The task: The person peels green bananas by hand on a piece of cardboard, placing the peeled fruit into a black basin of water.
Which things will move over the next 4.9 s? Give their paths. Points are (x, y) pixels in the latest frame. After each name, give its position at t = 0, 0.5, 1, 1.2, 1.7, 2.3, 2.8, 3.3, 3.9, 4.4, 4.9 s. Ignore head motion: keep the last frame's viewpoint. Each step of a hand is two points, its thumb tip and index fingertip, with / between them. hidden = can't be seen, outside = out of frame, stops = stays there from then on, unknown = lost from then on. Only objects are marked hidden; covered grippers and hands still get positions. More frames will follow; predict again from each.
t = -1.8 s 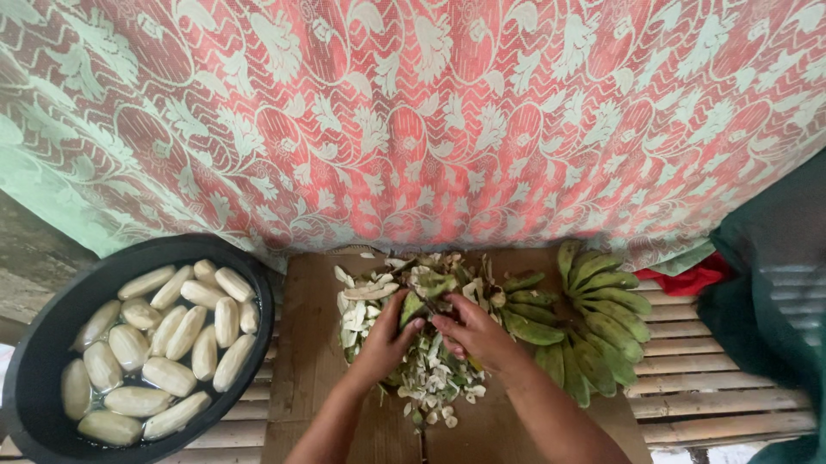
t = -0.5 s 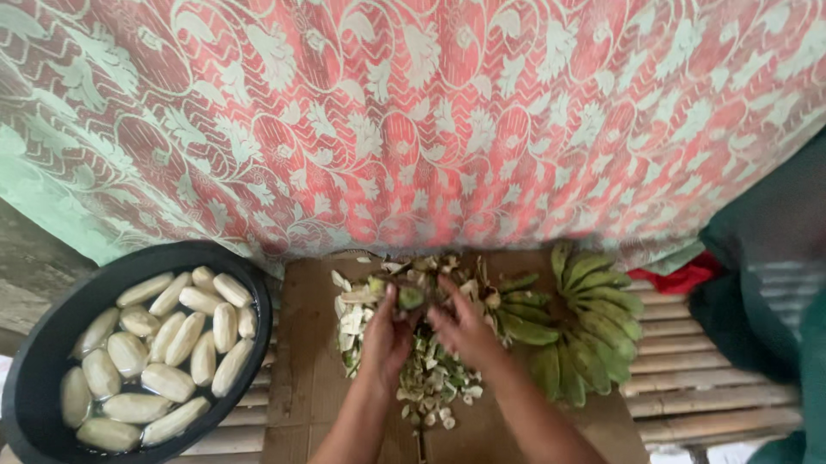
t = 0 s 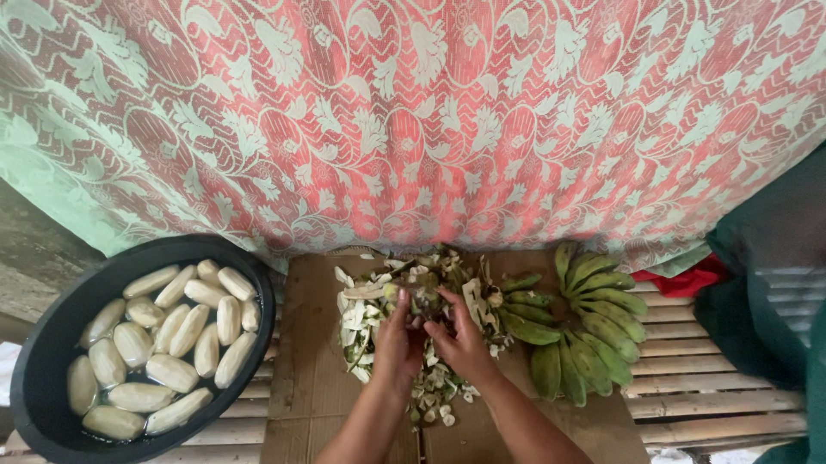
short green banana with pale flesh: (416, 309) (413, 302) (409, 294) (413, 294) (415, 289) (419, 293) (419, 294) (409, 286) (409, 290) (416, 292) (415, 300)
small knife with yellow handle: (445, 325) (474, 324) (452, 327) (446, 325) (448, 325) (457, 334) (454, 329) (461, 319) (446, 332) (453, 331) (465, 330)
left hand: (399, 296)/(420, 301) (398, 293)/(418, 292) (397, 286)/(413, 282) (403, 290)/(418, 288) (413, 292)/(419, 285) (417, 300)/(416, 291) (428, 311)/(420, 292) (402, 295)/(401, 275) (408, 296)/(409, 282) (417, 301)/(414, 288) (410, 305)/(406, 289)
right hand: (425, 323)/(433, 288) (469, 293)/(472, 285) (445, 321)/(438, 288) (442, 323)/(437, 291) (446, 323)/(441, 293) (453, 326)/(444, 297) (454, 302)/(450, 284) (445, 291)/(446, 275) (435, 320)/(433, 296) (446, 324)/(439, 295) (453, 314)/(447, 293)

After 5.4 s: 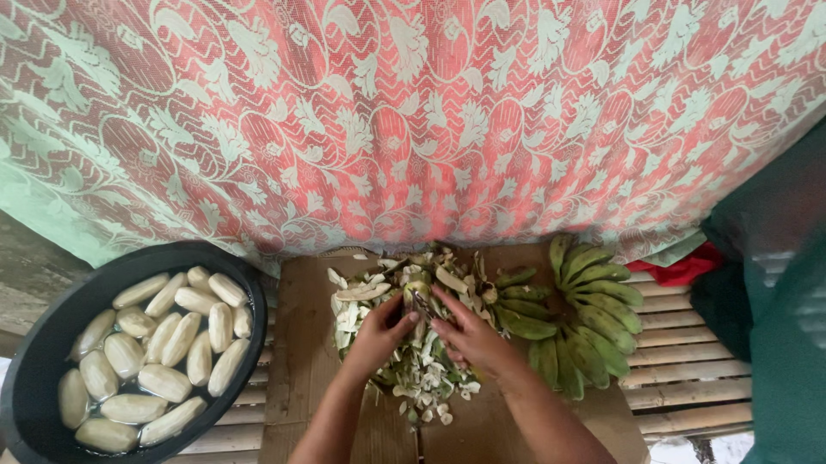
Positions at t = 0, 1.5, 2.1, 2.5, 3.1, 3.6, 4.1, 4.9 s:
short green banana with pale flesh: (416, 300) (422, 306) (417, 296) (394, 285) (403, 294) (407, 293) (409, 302) (414, 305)
small knife with yellow handle: (441, 330) (458, 330) (456, 322) (462, 316) (448, 324) (446, 328) (456, 335) (450, 334)
left hand: (415, 315)/(407, 293) (418, 315)/(409, 289) (420, 318)/(407, 285) (383, 295)/(386, 270) (397, 301)/(399, 281) (410, 298)/(414, 288) (406, 306)/(409, 290) (417, 319)/(406, 296)
right hand: (436, 325)/(436, 288) (448, 310)/(439, 289) (446, 301)/(438, 283) (445, 301)/(451, 273) (429, 324)/(432, 296) (434, 326)/(432, 293) (447, 315)/(433, 300) (444, 311)/(433, 296)

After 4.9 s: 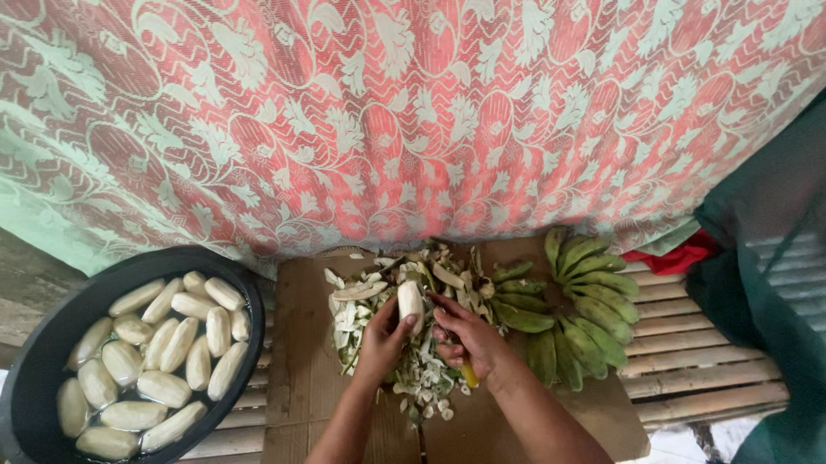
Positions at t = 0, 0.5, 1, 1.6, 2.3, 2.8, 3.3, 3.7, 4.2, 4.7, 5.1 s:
short green banana with pale flesh: (410, 305) (402, 304) (409, 301) (405, 304) (405, 297) (402, 296) (402, 300) (381, 284) (392, 290) (393, 296) (407, 295)
small knife with yellow handle: (448, 333) (457, 318) (439, 315) (448, 324) (441, 319) (440, 318) (447, 326) (452, 316) (434, 329) (461, 322) (443, 328)
left hand: (414, 319)/(403, 296) (406, 317)/(401, 292) (411, 313)/(407, 289) (404, 315)/(402, 292) (408, 313)/(401, 290) (401, 307)/(398, 286) (404, 313)/(400, 289) (382, 297)/(382, 277) (392, 301)/(387, 284) (389, 303)/(387, 285) (404, 301)/(405, 291)
right hand: (441, 310)/(429, 295) (450, 292)/(438, 278) (425, 318)/(421, 280) (436, 310)/(425, 285) (429, 295)/(416, 282) (424, 311)/(417, 284) (433, 309)/(422, 292) (439, 301)/(436, 275) (417, 327)/(417, 288) (451, 299)/(443, 281) (429, 320)/(429, 286)

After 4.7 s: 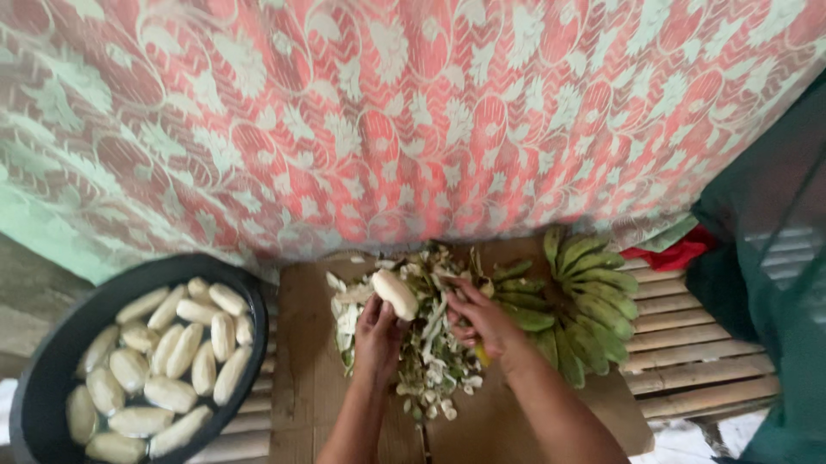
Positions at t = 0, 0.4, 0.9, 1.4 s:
short green banana with pale flesh: (395, 294) (408, 293) (405, 294) (413, 296)
small knife with yellow handle: (462, 318) (445, 324) (439, 320) (453, 324)
left hand: (390, 301)/(389, 283) (406, 299)/(406, 289) (409, 301)/(404, 292) (412, 299)/(403, 286)
right hand: (452, 296)/(443, 279) (430, 316)/(430, 283) (426, 316)/(424, 288) (439, 309)/(429, 289)

